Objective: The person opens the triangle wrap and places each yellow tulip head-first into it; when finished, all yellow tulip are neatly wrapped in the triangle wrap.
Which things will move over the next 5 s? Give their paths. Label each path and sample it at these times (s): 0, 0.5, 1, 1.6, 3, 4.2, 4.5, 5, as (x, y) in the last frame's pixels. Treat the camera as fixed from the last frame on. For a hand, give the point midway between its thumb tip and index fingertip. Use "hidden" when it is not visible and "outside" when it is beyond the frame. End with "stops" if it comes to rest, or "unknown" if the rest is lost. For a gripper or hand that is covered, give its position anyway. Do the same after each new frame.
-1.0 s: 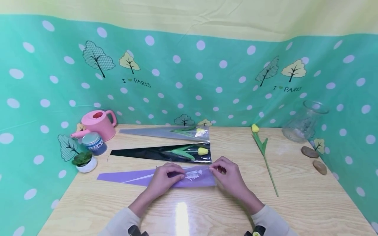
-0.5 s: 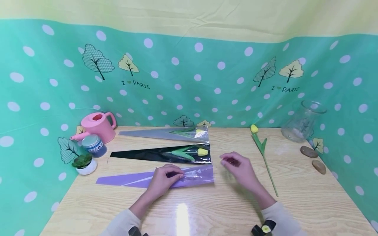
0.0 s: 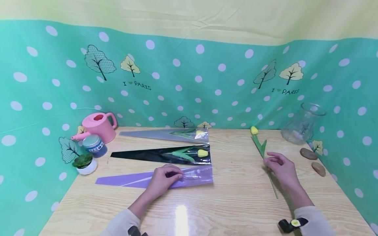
yellow tulip with green stem: (264, 159) (263, 160) (262, 156) (263, 151) (236, 174) (236, 175) (234, 173) (225, 168)
right hand: (265, 157) (266, 163) (266, 162) (258, 156) (221, 172) (257, 177) (253, 171) (245, 167)

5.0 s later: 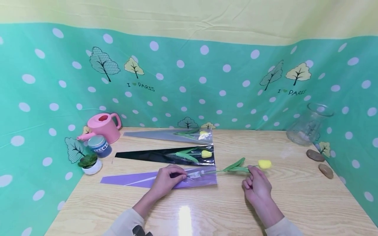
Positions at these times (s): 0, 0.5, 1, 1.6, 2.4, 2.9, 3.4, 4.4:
yellow tulip with green stem: (229, 170) (220, 171) (217, 171) (204, 170) (205, 173) (205, 173) (204, 173) (182, 174)
right hand: (250, 169) (241, 169) (236, 171) (224, 170) (239, 160) (236, 175) (235, 174) (215, 174)

